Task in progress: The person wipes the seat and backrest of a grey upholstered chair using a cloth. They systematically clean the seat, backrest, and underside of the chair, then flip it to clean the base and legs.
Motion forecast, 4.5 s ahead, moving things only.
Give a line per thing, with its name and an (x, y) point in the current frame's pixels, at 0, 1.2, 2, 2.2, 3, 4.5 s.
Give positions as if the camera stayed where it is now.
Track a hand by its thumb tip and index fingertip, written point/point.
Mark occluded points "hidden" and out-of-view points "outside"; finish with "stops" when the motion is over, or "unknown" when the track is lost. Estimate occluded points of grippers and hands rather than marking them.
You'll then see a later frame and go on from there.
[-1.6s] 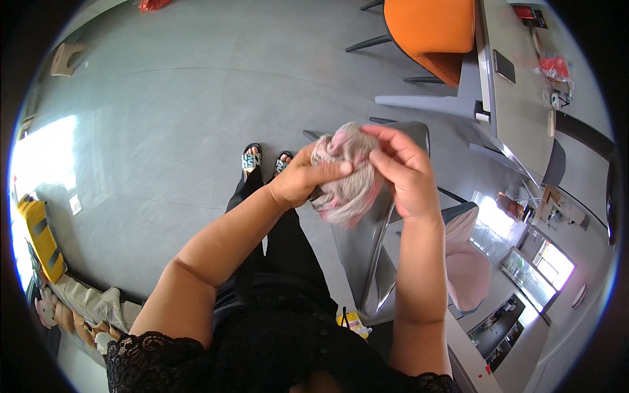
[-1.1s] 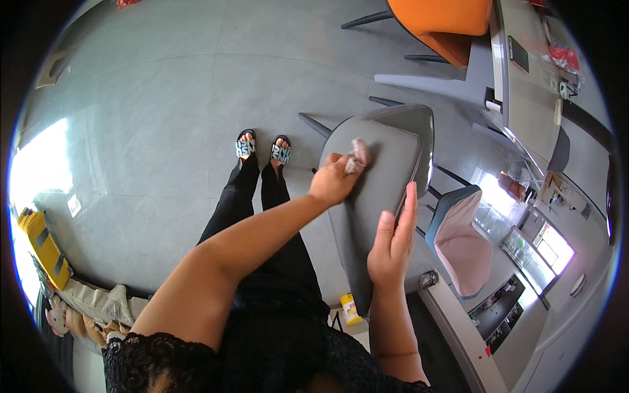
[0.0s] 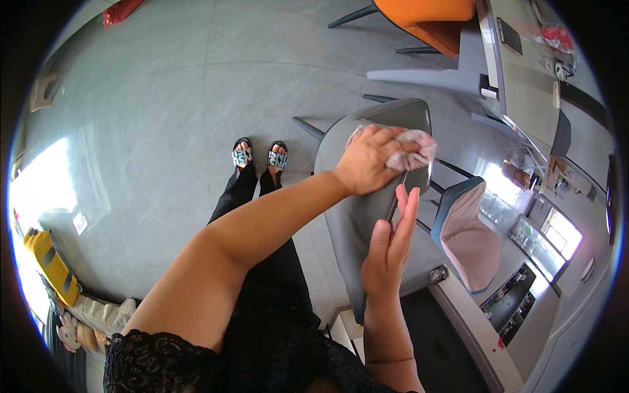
pink and grey cleaning cloth: (405, 149) (400, 129) (412, 145) (377, 141) (384, 182) (371, 141)
left hand: (398, 160)/(405, 140) (380, 135)/(395, 131) (398, 161)/(417, 158) (364, 160)/(376, 145) (374, 208)/(387, 187) (368, 162)/(369, 149)
right hand: (382, 221)/(416, 191) (367, 230)/(402, 194) (369, 229)/(402, 195) (368, 229)/(405, 196) (374, 226)/(406, 194) (360, 228)/(396, 194)

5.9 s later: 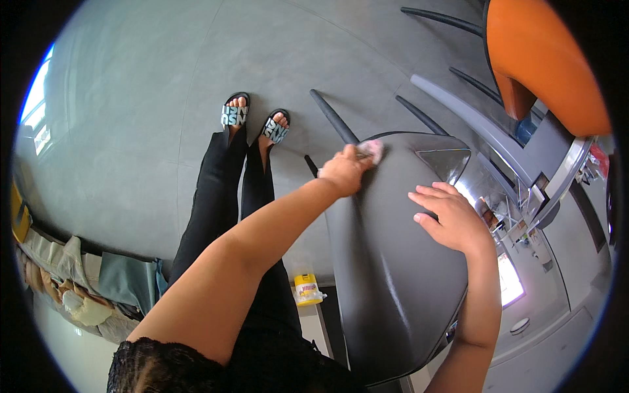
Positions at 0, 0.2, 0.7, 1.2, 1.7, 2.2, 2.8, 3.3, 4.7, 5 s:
pink and grey cleaning cloth: (366, 152) (342, 153) (366, 165) (359, 173) (352, 186) (387, 170) (365, 139) (368, 237) (399, 328) (330, 247)
left hand: (354, 178)/(371, 160) (339, 179)/(354, 158) (348, 190)/(369, 176) (339, 196)/(358, 183) (336, 212)/(354, 196) (361, 186)/(383, 175) (358, 166)/(367, 148) (347, 256)/(373, 245) (374, 330)/(401, 339) (336, 266)/(348, 250)
right hand: (420, 216)/(416, 195) (421, 211)/(417, 192) (424, 202)/(420, 188) (427, 201)/(421, 189) (428, 198)/(421, 188) (432, 195)/(426, 186) (444, 183)/(435, 177) (445, 177)/(439, 172) (438, 392)/(457, 359) (390, 384)/(400, 368)

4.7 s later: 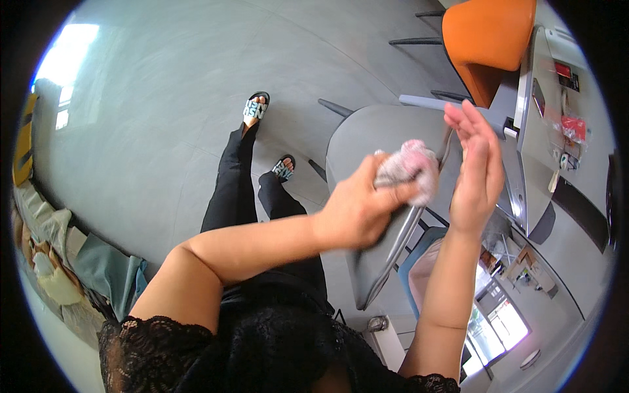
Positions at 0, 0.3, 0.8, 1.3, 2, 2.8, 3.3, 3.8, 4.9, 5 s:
pink and grey cleaning cloth: (409, 172) (331, 165) (330, 157) (339, 143) (395, 187) (332, 160) (329, 157) (334, 138) (357, 225) (330, 192)
left hand: (384, 199)/(416, 183) (337, 187)/(348, 172) (333, 177)/(342, 167) (347, 161)/(355, 152) (372, 211)/(401, 189) (333, 183)/(345, 171) (341, 173)/(340, 168) (340, 157)/(341, 152) (349, 243)/(357, 235) (337, 212)/(340, 198)
right hand: (477, 139)/(462, 105) (421, 171)/(418, 135) (441, 182)/(440, 147) (440, 183)/(437, 150) (444, 185)/(441, 151) (450, 182)/(449, 147) (455, 189)/(451, 157) (420, 194)/(442, 162) (455, 183)/(445, 143) (453, 180)/(438, 141)

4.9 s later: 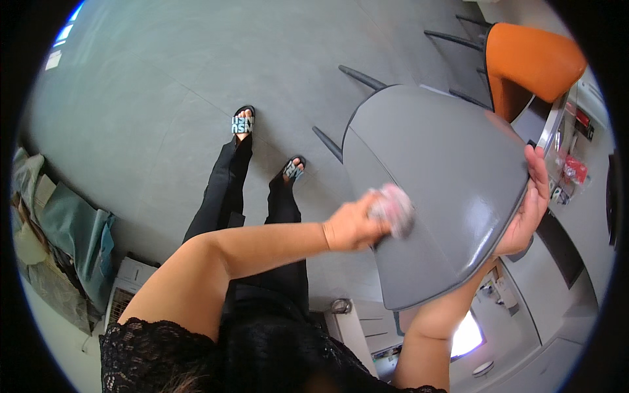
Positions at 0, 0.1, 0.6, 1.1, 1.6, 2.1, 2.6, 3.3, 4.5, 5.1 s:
pink and grey cleaning cloth: (392, 209) (353, 164) (358, 169) (346, 153) (336, 138) (365, 188) (384, 226) (338, 205) (389, 295) (376, 221)
left hand: (377, 227)/(393, 220) (358, 189)/(363, 174) (366, 190)/(371, 174) (354, 166)/(355, 157) (343, 146)/(345, 140) (367, 209)/(372, 202) (378, 248)/(384, 246) (340, 227)/(350, 211) (393, 300)/(392, 305) (381, 236)/(383, 233)
right hand: (535, 192)/(533, 152) (535, 189)/(532, 149) (394, 278)/(391, 275) (405, 288)/(404, 281) (413, 313)/(407, 307) (426, 306)/(414, 293) (414, 297)/(411, 292) (423, 312)/(449, 286) (398, 328)/(402, 319) (400, 315)/(400, 306)

